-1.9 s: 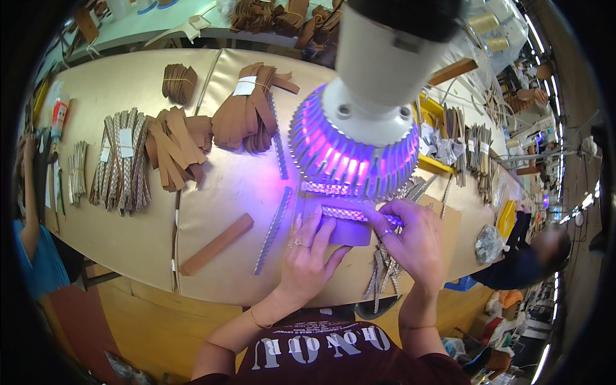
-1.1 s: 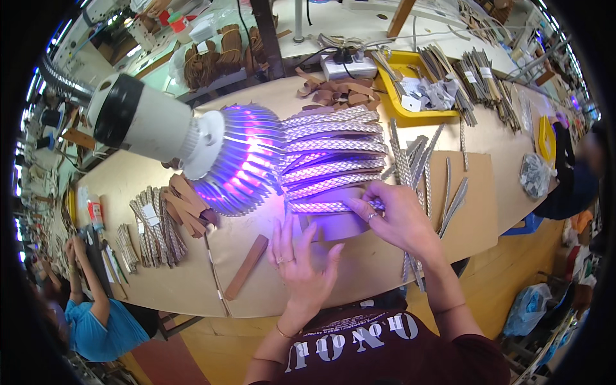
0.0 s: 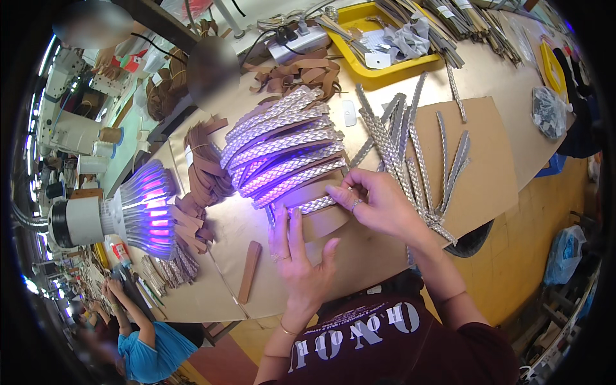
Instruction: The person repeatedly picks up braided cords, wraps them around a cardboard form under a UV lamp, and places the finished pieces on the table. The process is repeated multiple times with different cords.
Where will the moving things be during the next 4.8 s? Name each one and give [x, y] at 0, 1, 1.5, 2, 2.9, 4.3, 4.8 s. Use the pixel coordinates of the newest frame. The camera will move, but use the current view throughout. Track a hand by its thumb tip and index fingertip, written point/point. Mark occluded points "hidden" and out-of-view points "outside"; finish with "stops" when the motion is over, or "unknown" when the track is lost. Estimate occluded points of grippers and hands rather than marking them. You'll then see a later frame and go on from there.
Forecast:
silver braided cord: [316, 204] [314, 215] [304, 155] [298, 174] stops
brown leather strip: [318, 209] [314, 221] hidden hidden hidden hidden hidden
brown leather strip: [249, 272] [249, 272] [249, 272] [248, 283] [254, 278] [306, 234] [310, 210]
left hand: [336, 237]/[293, 211] [356, 238]/[312, 233] [357, 210]/[314, 170] [264, 245]/[258, 243] [271, 259]/[265, 248] [293, 247]/[290, 222] [281, 219]/[267, 207]
right hand: [330, 195]/[348, 196] [347, 192]/[356, 181] [403, 132]/[410, 123] [310, 270]/[303, 259] [296, 276]/[288, 259] [332, 230]/[338, 229] [353, 192]/[363, 194]

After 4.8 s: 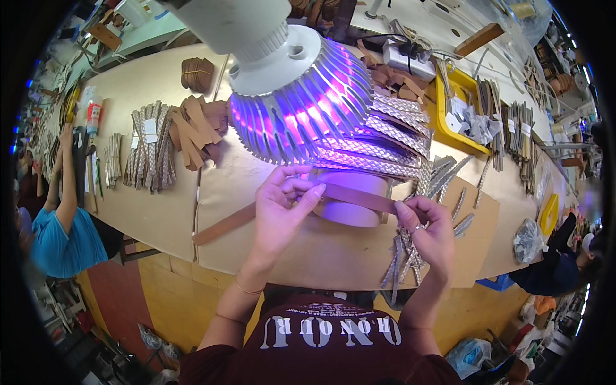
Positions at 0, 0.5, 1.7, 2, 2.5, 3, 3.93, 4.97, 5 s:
silver braided cord: hidden hidden [446, 212] [448, 223] [427, 237] [451, 246] [349, 186] [401, 185] [401, 185]
left hand: [321, 188]/[309, 168] [311, 191]/[301, 174] [284, 207]/[285, 197] [314, 231]/[317, 223] [405, 244]/[411, 213] [408, 236]/[406, 201] [348, 250]/[363, 245] [341, 202]/[364, 194] [342, 203]/[365, 196]
right hand: [396, 205]/[395, 211] [394, 197]/[396, 205] [430, 207]/[435, 207] [456, 212]/[453, 207] [431, 233]/[423, 222] [454, 244]/[449, 232] [351, 201]/[350, 177] [416, 170]/[465, 140] [416, 171]/[467, 142]

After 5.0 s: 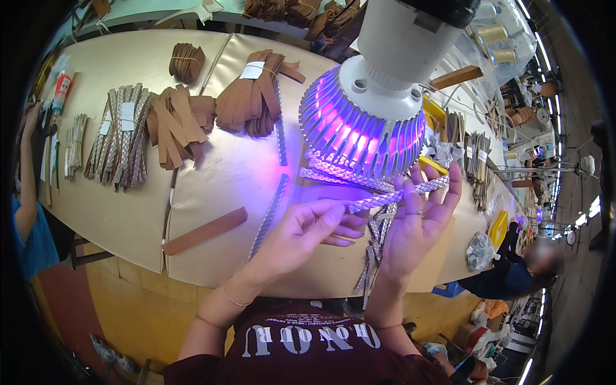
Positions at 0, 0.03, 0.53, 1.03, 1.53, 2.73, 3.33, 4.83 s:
brown leather strip: [344, 204] [344, 204] [344, 204] [344, 204] [344, 204] [344, 204] [338, 210] [319, 209]
silver braided cord: [395, 196] [395, 196] [360, 234] [358, 201] [356, 203] [356, 206] [342, 206] [326, 205]
left hand: [341, 209]/[357, 203] [342, 210]/[358, 205] [333, 234]/[341, 226] [336, 236]/[330, 210] [331, 236]/[332, 210] [316, 226]/[323, 202] [301, 227]/[308, 200] [290, 226]/[287, 198]
right hand: [409, 184]/[448, 162] [408, 185]/[449, 164] [374, 234]/[385, 225] [349, 196]/[362, 203] [348, 196]/[364, 206] [366, 205]/[383, 209] [369, 211]/[370, 219] [349, 202]/[352, 206]

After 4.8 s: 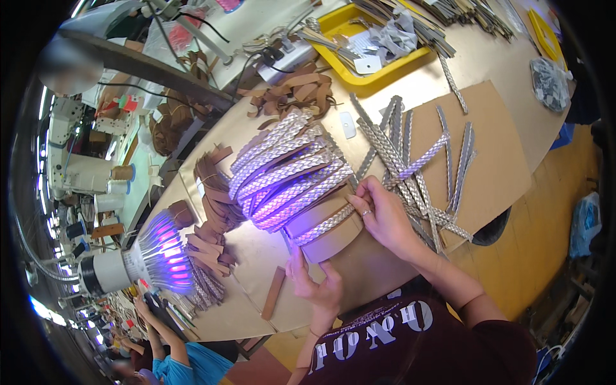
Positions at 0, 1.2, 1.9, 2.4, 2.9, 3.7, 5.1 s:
silver braided cord: [325, 225] [304, 195] stops
brown leather strip: [273, 293] [275, 296] [276, 293] [276, 293] [274, 295] [224, 356] [315, 232]
left hand: [321, 256]/[294, 244] [293, 267]/[285, 265] [293, 275]/[287, 265] [292, 276]/[287, 265] [283, 273]/[282, 266] [202, 364]/[202, 359] [287, 249]/[275, 247]
right hand: [351, 198]/[361, 194] [359, 169]/[363, 147] [327, 282]/[322, 277] [329, 282]/[322, 273] [316, 282]/[299, 268] [296, 293]/[282, 275] [346, 209]/[356, 193]

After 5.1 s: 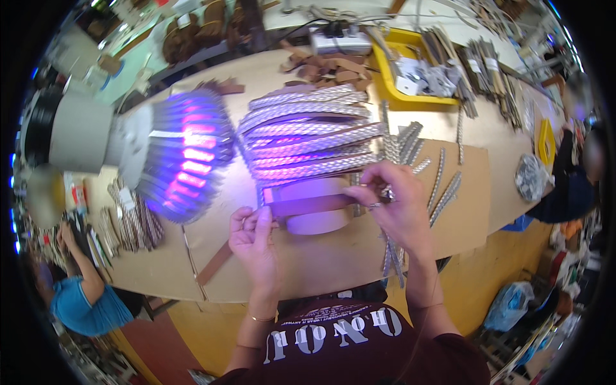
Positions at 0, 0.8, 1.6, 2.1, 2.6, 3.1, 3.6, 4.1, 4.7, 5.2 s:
silver braided cord: hidden hidden [402, 179] [444, 187] [470, 232] [317, 175] [252, 177] [326, 220] [323, 197] [311, 199]
left hand: [264, 213]/[250, 206] [230, 217]/[222, 209] [290, 252]/[287, 253] [369, 247]/[368, 223] [411, 205]/[414, 203] [305, 206]/[293, 166] [191, 178]/[188, 165] [341, 277]/[333, 268] [331, 235]/[311, 211] [335, 238]/[319, 215]
right hand: [350, 194]/[365, 183] [429, 173]/[444, 164] [403, 152]/[405, 157] [468, 174]/[456, 163] [503, 216]/[494, 202] [346, 189]/[337, 165] [316, 176]/[308, 130] [322, 169]/[307, 159] [318, 188]/[326, 168] [309, 192]/[314, 172]

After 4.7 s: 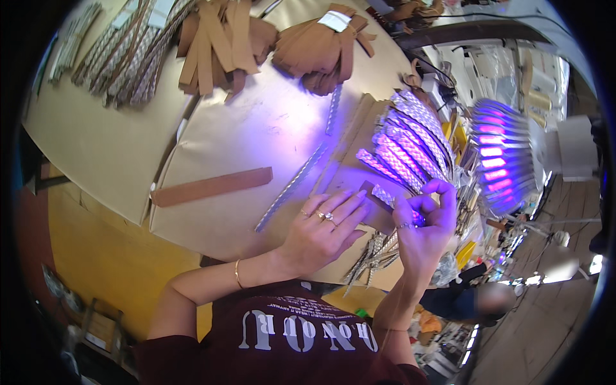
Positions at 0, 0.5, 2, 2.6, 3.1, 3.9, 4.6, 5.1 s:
silver braided cord: [396, 205] [386, 200] [387, 206] [362, 198] [371, 197] [374, 202] [378, 202] [368, 199]
left hand: [356, 232]/[364, 205] [358, 236]/[367, 212] [354, 231]/[363, 200] [343, 228]/[349, 197] [337, 226]/[351, 191] [351, 244]/[373, 208] stops
right hand: [399, 197]/[418, 189] [389, 194]/[414, 187] [408, 210]/[413, 222] [385, 205]/[381, 217] [395, 206]/[392, 205] [401, 208]/[400, 210] [398, 213]/[406, 212] [381, 207]/[391, 209]

